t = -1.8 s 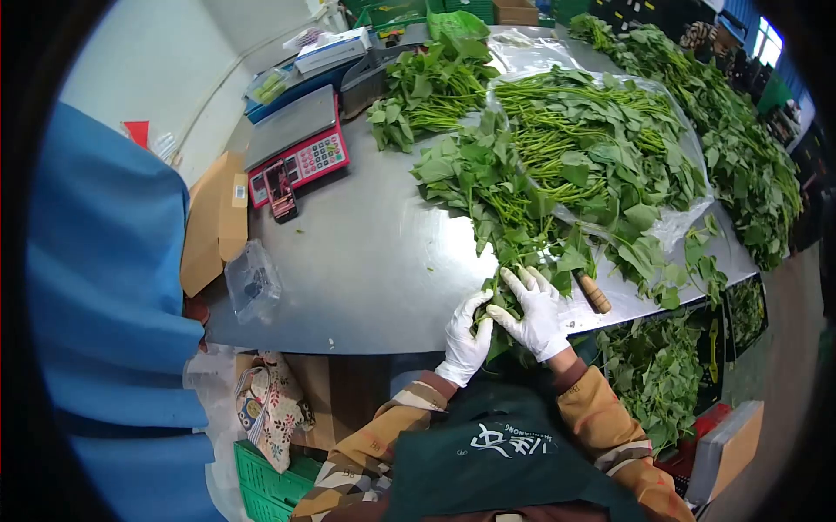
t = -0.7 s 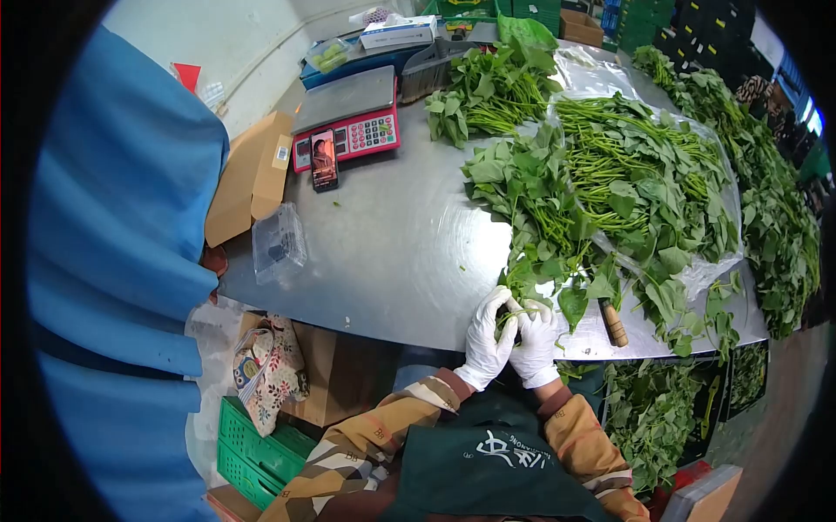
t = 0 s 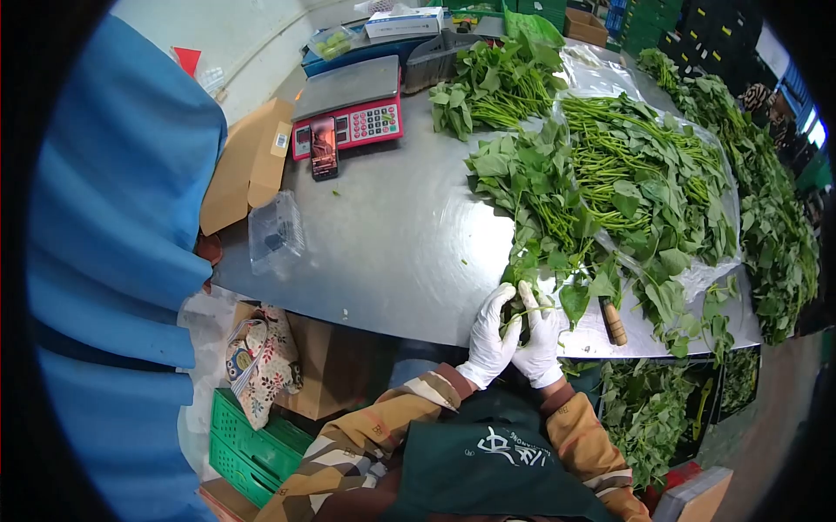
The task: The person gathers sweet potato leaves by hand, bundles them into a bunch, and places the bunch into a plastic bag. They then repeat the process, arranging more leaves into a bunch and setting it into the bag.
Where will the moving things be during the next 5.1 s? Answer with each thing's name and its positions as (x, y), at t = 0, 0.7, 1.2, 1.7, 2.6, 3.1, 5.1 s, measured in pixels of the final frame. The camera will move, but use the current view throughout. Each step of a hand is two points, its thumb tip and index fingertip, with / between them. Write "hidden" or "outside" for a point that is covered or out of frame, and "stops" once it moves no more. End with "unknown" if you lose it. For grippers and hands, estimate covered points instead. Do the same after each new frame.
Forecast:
right hand: (509, 325)/(525, 287) (503, 320)/(513, 262) (504, 318)/(508, 280) (505, 317)/(511, 287) stops

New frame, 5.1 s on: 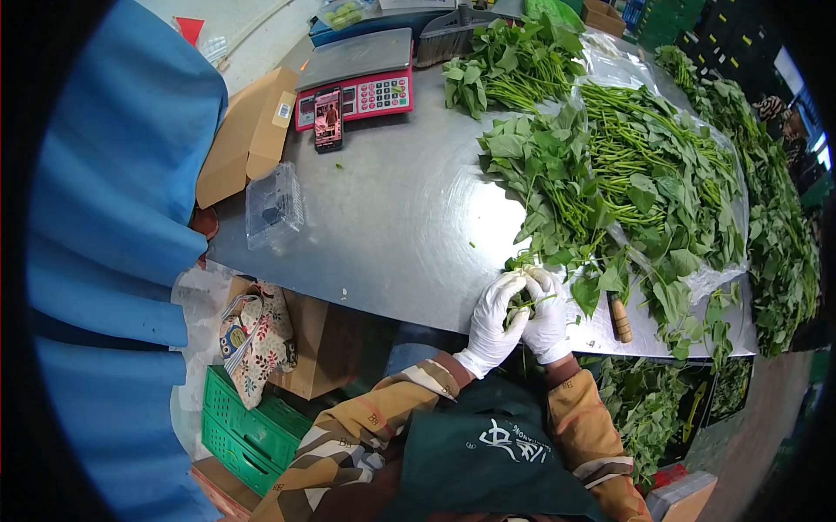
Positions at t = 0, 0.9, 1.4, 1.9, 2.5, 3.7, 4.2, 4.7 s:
loose pile of sweet potato leaves: (542, 167) (542, 167) (542, 167) (542, 167) (542, 167) (542, 167) (543, 160) (546, 121)
right hand: (511, 307)/(521, 274) (512, 306)/(521, 275) (513, 305)/(522, 276) (513, 305)/(522, 276) (520, 303)/(525, 279) (653, 337)/(660, 327) (551, 220)/(583, 199) (595, 206)/(589, 171)

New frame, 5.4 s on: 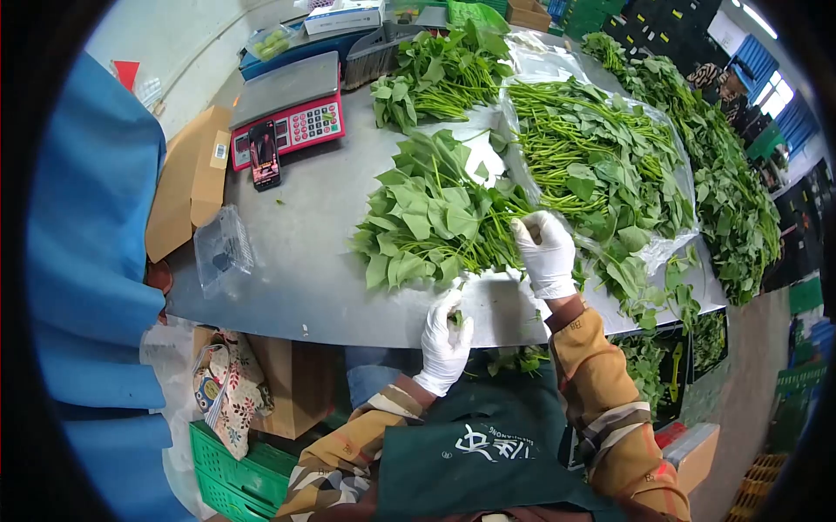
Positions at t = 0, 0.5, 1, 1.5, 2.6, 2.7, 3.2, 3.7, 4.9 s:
bunch of sweet potato leaves: hidden (549, 164) (453, 245) (372, 311) (386, 247) (386, 250) (376, 254) (371, 302) (412, 282)
left hand: (466, 320)/(457, 295) (470, 322)/(462, 298) (479, 323)/(479, 303) (419, 296)/(442, 288) (408, 280)/(428, 264) (416, 284)/(429, 268) (430, 296)/(440, 282) (433, 310)/(444, 296) (457, 315)/(468, 309)
right hand: (520, 225)/(525, 219) (574, 201)/(559, 202) (499, 294)/(490, 283) (501, 239)/(500, 239) (471, 326)/(463, 324) (464, 327)/(458, 327) (462, 314)/(451, 325) (485, 299)/(475, 308) (652, 313)/(648, 279)

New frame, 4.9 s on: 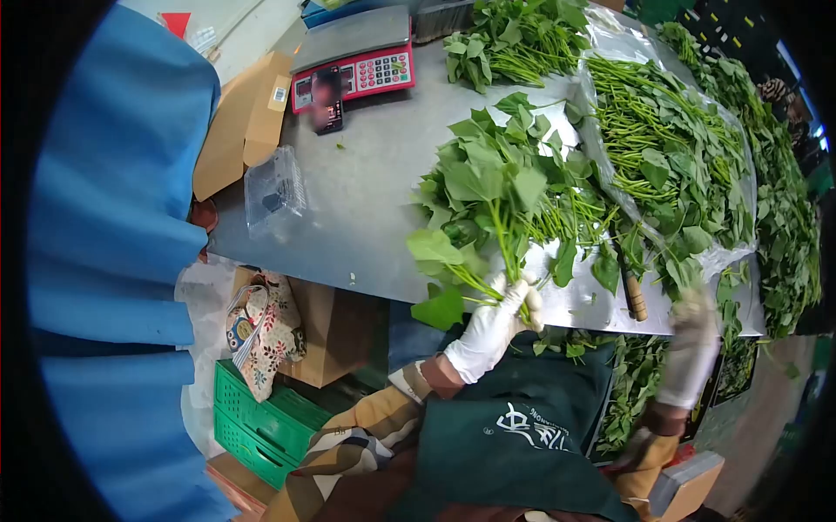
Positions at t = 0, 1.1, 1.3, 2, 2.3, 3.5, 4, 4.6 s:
bunch of sweet potato leaves: (477, 241) (488, 277) (483, 275) (457, 271) (457, 271) (457, 241) (432, 241) (444, 236)
left hand: (519, 284)/(531, 280) (514, 317)/(515, 294) (512, 315)/(515, 293) (490, 284)/(511, 302) (490, 285)/(511, 302) (500, 264)/(521, 262) (470, 268)/(489, 273) (488, 262)/(503, 258)
right hand: (710, 321)/(709, 284) (502, 318)/(502, 279) (496, 321)/(496, 278) (603, 220)/(603, 211) (598, 212)/(596, 204) (536, 279)/(529, 289) (596, 219)/(596, 218) (530, 277)/(528, 266)

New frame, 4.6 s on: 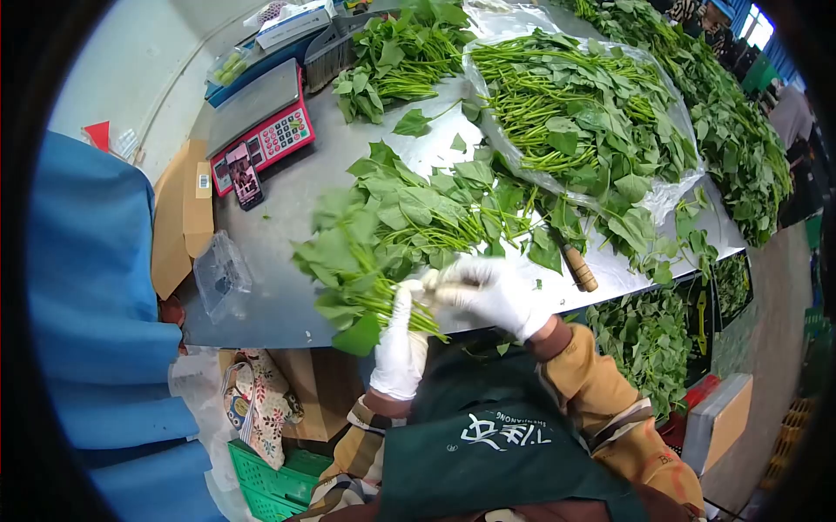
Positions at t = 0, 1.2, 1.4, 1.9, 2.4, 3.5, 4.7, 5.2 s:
bunch of sweet potato leaves: (355, 281) (352, 287) (355, 284) (365, 284) (350, 307) (335, 266) (283, 286) (291, 280)
left hand: (404, 291)/(419, 282) (388, 298)/(403, 291) (392, 295)/(408, 290) (414, 292)/(417, 279) (424, 290)/(426, 269) (418, 294)/(418, 282) (329, 296)/(340, 288) (341, 300)/(346, 300)
right hand: (448, 293)/(444, 282) (507, 207)/(503, 215) (516, 221)/(505, 225) (477, 272)/(467, 273) (491, 277)/(488, 266) (495, 254)/(494, 244) (537, 246)/(546, 202) (468, 215)/(472, 213)

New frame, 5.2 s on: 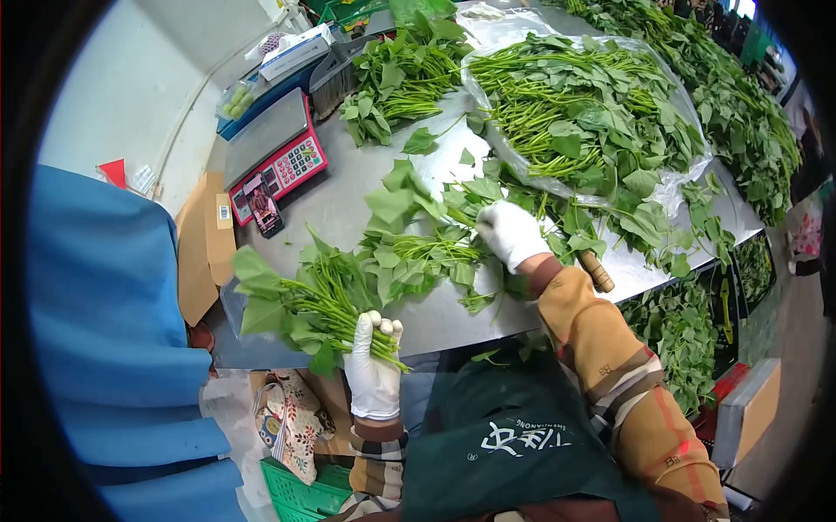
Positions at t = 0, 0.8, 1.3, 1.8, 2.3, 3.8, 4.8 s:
bunch of sweet potato leaves: (313, 303) (335, 296) (356, 286) (352, 287) (419, 269) (283, 310) (425, 256)
left hand: (362, 318)/(367, 318) (388, 313)/(397, 305) (412, 308)/(426, 293) (425, 311)/(443, 295) (465, 334)/(477, 320) (344, 339)/(363, 340) (461, 280)/(480, 275)
right hand: (479, 228)/(483, 225) (553, 213)/(553, 213) (520, 257)/(512, 238) (466, 322)/(453, 304) (481, 292)/(476, 281) (501, 231)/(493, 246) (494, 295)/(490, 293)

